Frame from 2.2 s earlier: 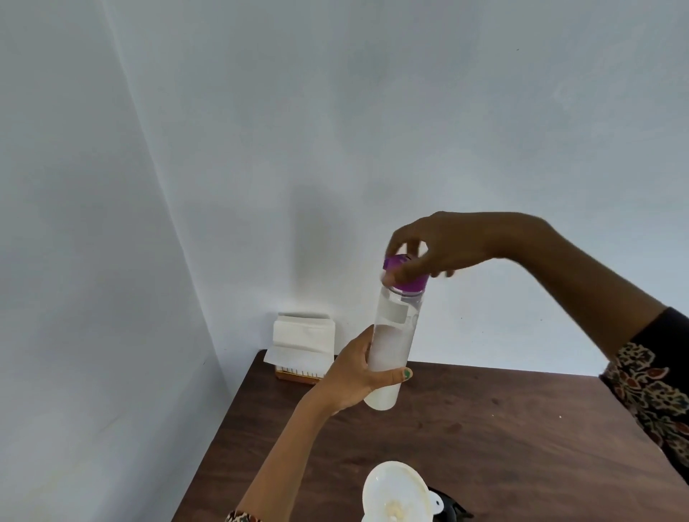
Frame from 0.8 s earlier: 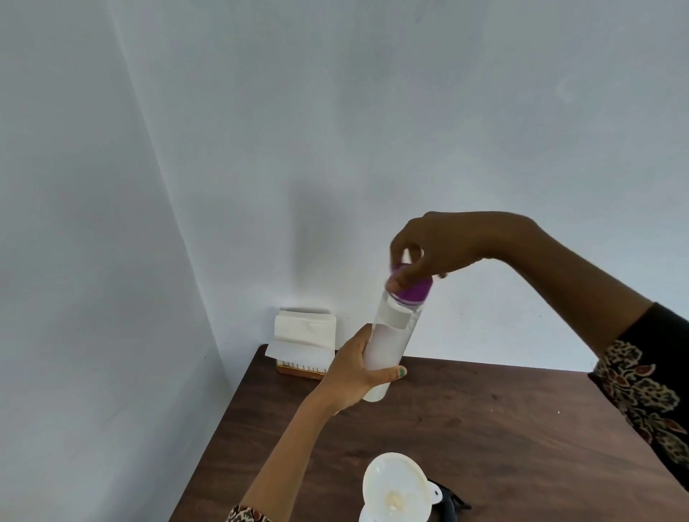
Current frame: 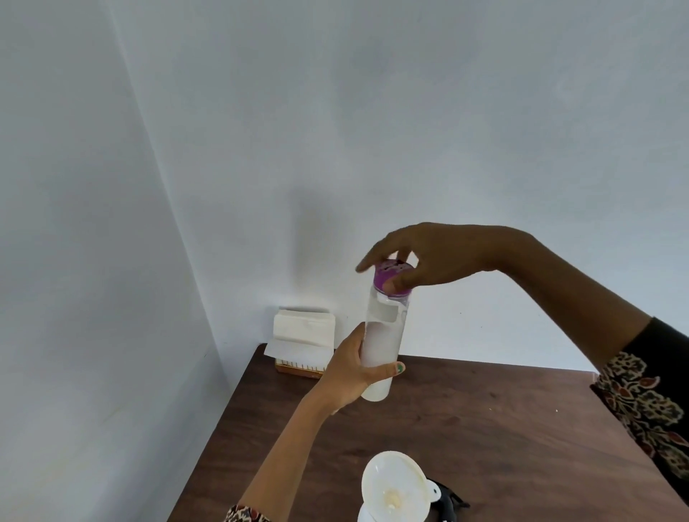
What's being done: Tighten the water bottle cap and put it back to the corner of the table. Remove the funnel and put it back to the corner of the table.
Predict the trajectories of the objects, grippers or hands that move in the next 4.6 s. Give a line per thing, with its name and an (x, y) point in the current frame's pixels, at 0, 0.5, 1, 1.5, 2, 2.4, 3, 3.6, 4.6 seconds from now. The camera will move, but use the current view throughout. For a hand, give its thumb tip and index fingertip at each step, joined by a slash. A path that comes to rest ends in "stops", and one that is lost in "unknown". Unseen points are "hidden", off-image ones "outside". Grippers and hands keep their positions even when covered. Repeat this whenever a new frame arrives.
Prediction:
clear water bottle with purple cap: (384, 329) (390, 331) (386, 338) (383, 368) (359, 332) stops
left hand: (405, 362)/(383, 324) (409, 362)/(386, 325) (402, 357)/(384, 329) (393, 368)/(384, 349) (360, 333)/(351, 313) (363, 339)/(349, 319) (355, 410)/(365, 389) outside/(373, 499) outside/(374, 494)
right hand: (378, 286)/(361, 275) (403, 293)/(372, 271) (381, 318)/(366, 274) (381, 356)/(367, 334) (358, 314)/(352, 292) (353, 322)/(350, 296) (389, 355)/(383, 353) (422, 483)/(409, 471) (426, 481)/(413, 468)

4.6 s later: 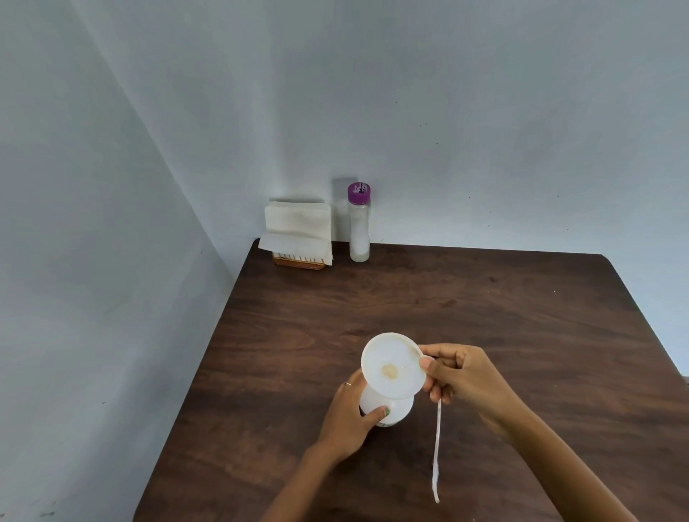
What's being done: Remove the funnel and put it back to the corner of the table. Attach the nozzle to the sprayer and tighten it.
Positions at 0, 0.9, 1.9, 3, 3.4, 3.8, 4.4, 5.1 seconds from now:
white plastic funnel: (393, 366) (389, 365) (392, 254) (404, 256) stops
black spray nozzle with white tube: (432, 369) (432, 369) (432, 369) (432, 369) (428, 366) (443, 292) (399, 241) (393, 308)
left hand: (390, 405)/(371, 366) (389, 406)/(373, 367) (393, 262)/(382, 254) (353, 367)/(363, 353) (376, 400)/(372, 370) (372, 388)/(373, 367) (389, 358)/(397, 350) (391, 369)/(390, 358)
right hand: (419, 357)/(408, 346) (416, 357)/(405, 349) (416, 264)/(409, 244) (433, 373)/(455, 363) (421, 375)/(445, 373) (439, 307)/(458, 304) (399, 266)/(430, 240) (386, 343)/(401, 325)

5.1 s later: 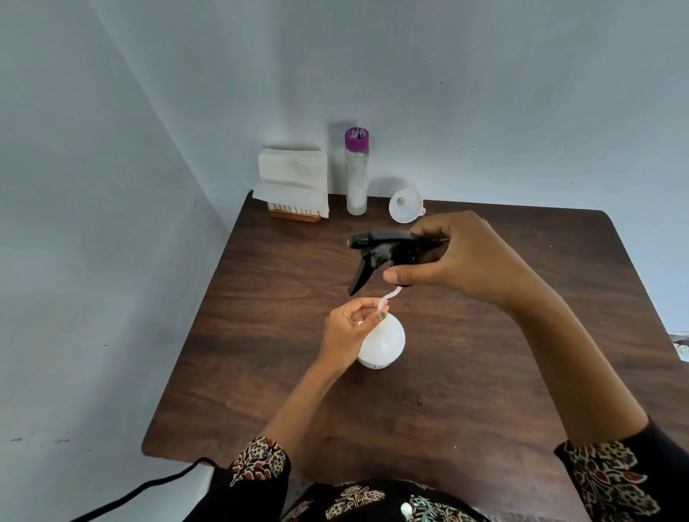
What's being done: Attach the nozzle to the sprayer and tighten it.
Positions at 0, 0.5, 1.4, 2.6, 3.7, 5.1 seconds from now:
black spray nozzle with white tube: (390, 251) (371, 297) (378, 301) (385, 304) (394, 299) (413, 305)
white spray bottle: (380, 341) (380, 341) (379, 344) (381, 343) (400, 363) (439, 388)
left hand: (386, 311)/(386, 300) (388, 324)/(373, 307) (388, 323)/(379, 309) (387, 325)/(394, 307) (410, 347)/(406, 324) (439, 356)/(434, 330)
right hand: (382, 274)/(397, 260) (374, 315)/(373, 295) (366, 319)/(376, 308) (376, 328)/(382, 303) (370, 295)/(375, 285) (387, 312)/(385, 305)

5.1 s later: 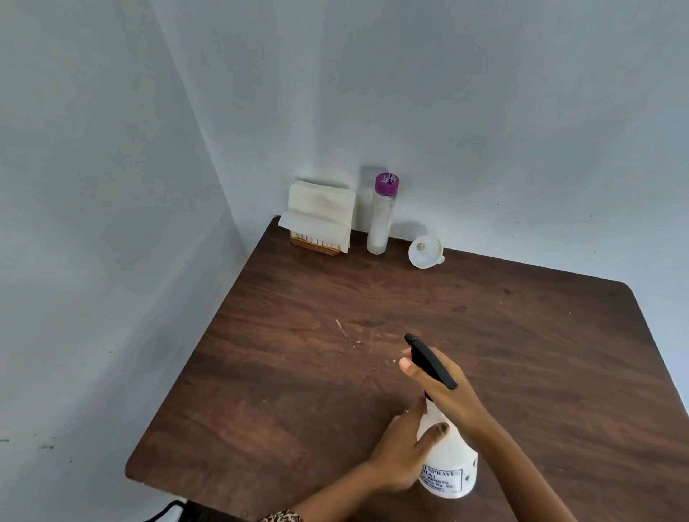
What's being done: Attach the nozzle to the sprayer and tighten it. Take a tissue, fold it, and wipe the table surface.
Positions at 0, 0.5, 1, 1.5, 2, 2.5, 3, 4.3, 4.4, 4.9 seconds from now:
black spray nozzle with white tube: (431, 363) (472, 312) (521, 248) (525, 223) stops
white spray bottle: (447, 456) (448, 382) (479, 309) (489, 258) stops
white paper tissue: (314, 229) (314, 229) (314, 229) (314, 229) (314, 229) (314, 229) (315, 227) (316, 214) (319, 222) (328, 266)
left hand: (450, 419)/(446, 388) (457, 361)/(460, 337) (488, 290)/(475, 278) (490, 263)/(477, 246) (485, 264)/(472, 244) (404, 281)/(413, 284) (290, 222)/(283, 224) (279, 201)/(283, 200) (281, 202)/(285, 212) (296, 256)/(296, 265)
right hand: (401, 364)/(398, 355) (438, 397)/(436, 346) (456, 305)/(483, 290) (484, 264)/(513, 254) (472, 265)/(510, 254) (434, 300)/(434, 285) (349, 234)/(344, 240) (348, 202)/(353, 209) (349, 215)/(356, 218) (359, 259)/(361, 268)

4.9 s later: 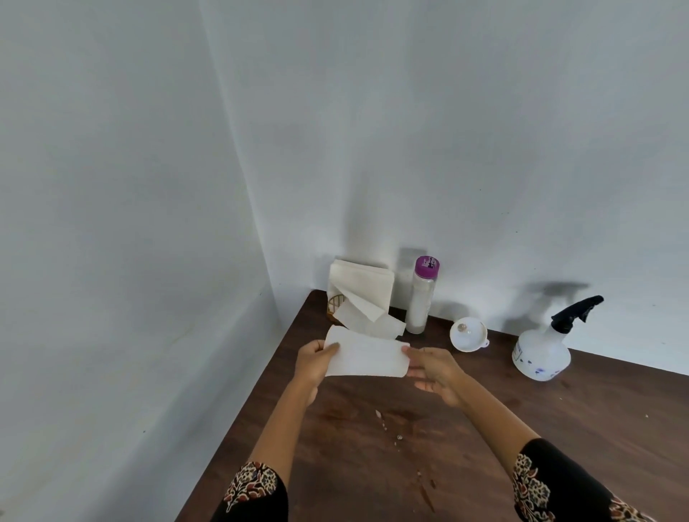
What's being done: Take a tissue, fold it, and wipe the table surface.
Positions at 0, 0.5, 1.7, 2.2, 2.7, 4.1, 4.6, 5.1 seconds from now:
white paper tissue: (367, 354) (336, 355) (398, 361) (430, 390) (450, 394) (447, 454) (508, 468) (457, 407)
left hand: (337, 345)/(337, 354) (314, 344)/(320, 344) (371, 340)/(369, 330) (403, 380)/(406, 369) (411, 366)/(418, 376) (431, 444)/(426, 435) (359, 430)/(351, 418) (291, 444)/(280, 420)
right hand: (400, 349)/(403, 359) (395, 341)/(403, 343) (427, 362)/(427, 352) (462, 400)/(461, 391) (508, 381)/(475, 374) (473, 428)/(467, 418) (507, 469)/(504, 465) (452, 416)/(464, 388)

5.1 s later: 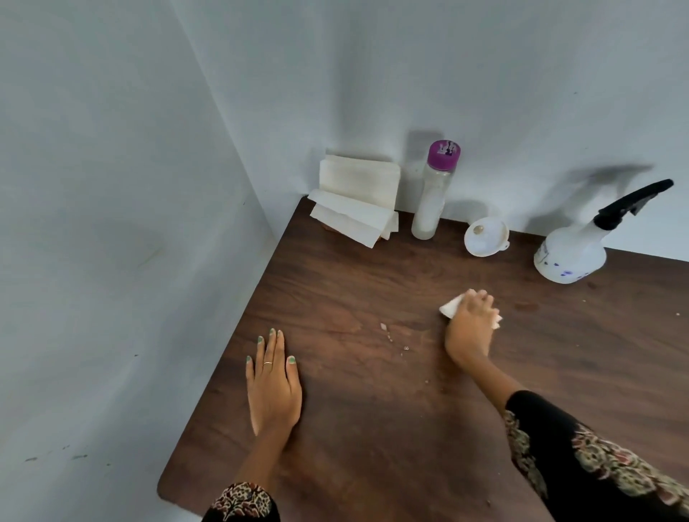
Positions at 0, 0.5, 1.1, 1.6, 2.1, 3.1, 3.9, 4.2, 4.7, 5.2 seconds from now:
white paper tissue: (467, 311) (332, 354) (317, 385) (487, 314) (390, 370) (534, 345) (612, 391) outside (525, 388) (477, 325)
left hand: (290, 357)/(277, 333) (269, 359)/(266, 339) (268, 359)/(267, 339) (276, 355)/(273, 339) (283, 355)/(273, 337) (298, 359)/(284, 334) (299, 359)/(285, 333) (301, 359)/(285, 334) (304, 358)/(288, 335) (292, 360)/(288, 339)
right hand: (463, 320)/(478, 292) (352, 354)/(344, 344) (316, 403)/(308, 383) (480, 328)/(495, 297) (388, 375)/(374, 359) (547, 361)/(539, 326) (606, 417)/(603, 382) outside/(393, 507) (529, 398)/(514, 401) (471, 331)/(472, 317)

